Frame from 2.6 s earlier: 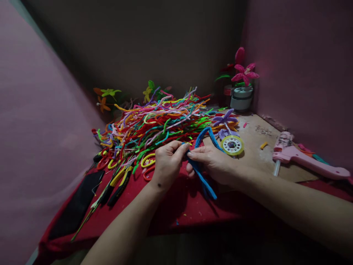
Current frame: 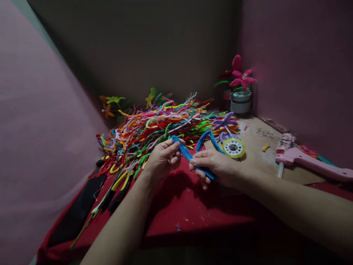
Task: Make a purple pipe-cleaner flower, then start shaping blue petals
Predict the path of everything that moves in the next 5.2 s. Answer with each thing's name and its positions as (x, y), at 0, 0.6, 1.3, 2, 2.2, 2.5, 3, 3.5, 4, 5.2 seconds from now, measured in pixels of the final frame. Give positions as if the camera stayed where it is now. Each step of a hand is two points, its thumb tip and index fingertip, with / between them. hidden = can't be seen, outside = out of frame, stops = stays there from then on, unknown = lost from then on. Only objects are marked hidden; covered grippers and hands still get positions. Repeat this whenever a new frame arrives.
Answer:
blue pipe-cleaner bundle: (191, 158) (189, 157) (191, 157) (191, 155) (191, 155) (191, 158) (197, 172) (200, 173) (201, 172) (201, 177)
left hand: (182, 144)/(185, 143) (183, 145)/(179, 153) (191, 149)/(188, 154) (178, 140)/(177, 142) (179, 140)/(178, 140) (183, 144)/(183, 142) (191, 150)/(190, 153) (192, 154)/(191, 155) (190, 157)/(190, 157) (191, 154)/(192, 153)
right hand: (190, 162)/(191, 169) (190, 162)/(195, 170) (191, 162)/(194, 171) (192, 161)/(193, 168) (193, 161)/(195, 168) (191, 163)/(193, 170) (192, 157)/(195, 160) (194, 157)/(198, 162) (195, 157)/(196, 160) (191, 162)/(193, 163)

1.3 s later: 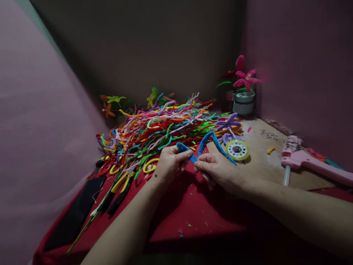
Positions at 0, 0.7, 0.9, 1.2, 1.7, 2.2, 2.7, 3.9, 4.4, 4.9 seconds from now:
blue pipe-cleaner bundle: (194, 159) (193, 157) (193, 157) (194, 160) (200, 174) (203, 176) (204, 175) (204, 180) (204, 180) (205, 177)
left hand: (193, 151)/(190, 156) (180, 142)/(179, 144) (181, 141)/(180, 141) (185, 145)/(185, 143) (193, 152)/(192, 155) (194, 156)/(193, 157) (192, 159)/(192, 159) (193, 156)/(195, 155) stops
right hand: (193, 164)/(197, 174) (195, 163)/(196, 170) (195, 163)/(198, 170) (194, 165)/(195, 172) (195, 159)/(198, 162) (197, 158)/(201, 164) (198, 159)/(199, 162) (194, 164)/(196, 165) (192, 167)/(193, 168) (193, 166)/(194, 168)

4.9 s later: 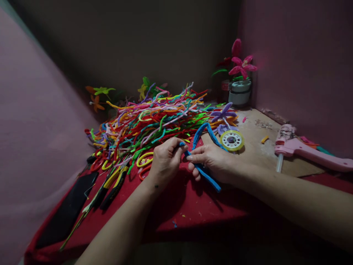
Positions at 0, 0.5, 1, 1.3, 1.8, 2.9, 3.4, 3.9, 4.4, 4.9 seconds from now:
blue pipe-cleaner bundle: (199, 169) (199, 167) (199, 168) (188, 157) (190, 155) (184, 157) (180, 154) (179, 152) (187, 156) (189, 155)
left hand: (186, 146)/(187, 149) (184, 143)/(185, 144) (186, 147)/(187, 155) (179, 142)/(178, 150) (190, 147)/(183, 157) (172, 138)/(168, 144) (169, 135)/(164, 143) (166, 134)/(163, 143) (186, 157)/(191, 155) (191, 169)/(189, 176)
right hand: (186, 158)/(187, 160) (186, 159)/(187, 162) (186, 158)/(188, 162) (186, 163)/(188, 166) (187, 159)/(187, 162) (184, 166)/(186, 170) (185, 162)/(187, 172) (187, 161)/(188, 169) (191, 162)/(193, 170) (195, 174)/(198, 179)

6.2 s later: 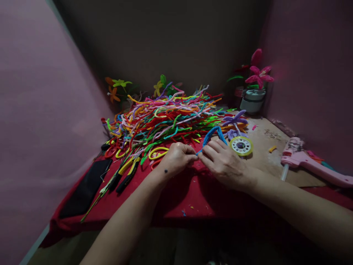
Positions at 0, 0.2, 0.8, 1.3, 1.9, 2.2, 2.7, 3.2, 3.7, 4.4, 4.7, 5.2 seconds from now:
blue pipe-cleaner bundle: (199, 154) (199, 152) (201, 146) (201, 148) (203, 154) (205, 157) (206, 155) (203, 155) (198, 148) (191, 138) (200, 144) (199, 148)
left hand: (198, 159)/(196, 165) (198, 161)/(201, 166) (201, 149)/(200, 153) (204, 152)/(202, 153) (201, 154)/(200, 159) (202, 155)/(202, 161) (202, 152)/(202, 158) (201, 152)/(200, 157) (201, 158)/(199, 163) (203, 143)/(200, 148) (207, 148)/(205, 152) (202, 142)/(199, 145)
right hand: (202, 160)/(202, 159) (201, 158)/(200, 158) (203, 151)/(205, 153) (205, 153)/(204, 154) (203, 152)/(206, 155) (207, 157)/(209, 158) (207, 154)/(207, 153) (205, 152)/(205, 158) (203, 161)/(205, 168) (202, 150)/(206, 157) (203, 154)/(207, 158) (201, 156)/(206, 160)

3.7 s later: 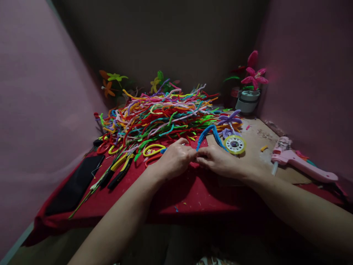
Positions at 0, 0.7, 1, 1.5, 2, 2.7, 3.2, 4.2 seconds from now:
blue pipe-cleaner bundle: (193, 145) (186, 134) (195, 141) (194, 145) (193, 148) (195, 149) (196, 147) (199, 154)
left hand: (195, 155)/(193, 161) (197, 140)/(194, 145) (201, 145)/(199, 149) (197, 139)/(194, 142) (190, 135)/(187, 139) (184, 129)/(181, 133) (187, 132)/(186, 134) (197, 142)/(193, 148)
right hand: (197, 159)/(199, 165) (196, 147)/(200, 154) (197, 151)/(201, 155) (195, 152)/(200, 157) (194, 153)/(199, 160) (195, 155)/(200, 161) (196, 154)/(201, 159) (193, 151)/(192, 156)

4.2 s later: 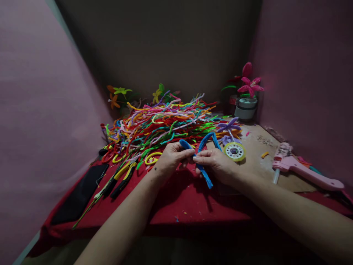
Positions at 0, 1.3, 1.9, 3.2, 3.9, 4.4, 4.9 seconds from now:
blue pipe-cleaner bundle: (198, 162) (198, 165) (201, 166) (199, 153) (202, 154) stops
bent blue pipe-cleaner petal: (211, 135) (211, 135) (211, 135) (209, 140) (211, 142) (212, 138) (213, 138)
left hand: (195, 151)/(193, 156) (190, 144)/(188, 147) (191, 142)/(188, 145) (203, 156)/(204, 162) (210, 162)/(207, 168) (206, 160)/(207, 167) (207, 159)/(208, 167)
right hand: (192, 159)/(192, 164) (192, 161)/(191, 165) (194, 157)/(194, 162) (208, 135)/(207, 137) (212, 132)/(212, 136) (207, 137)/(201, 139) (206, 139)/(202, 140)

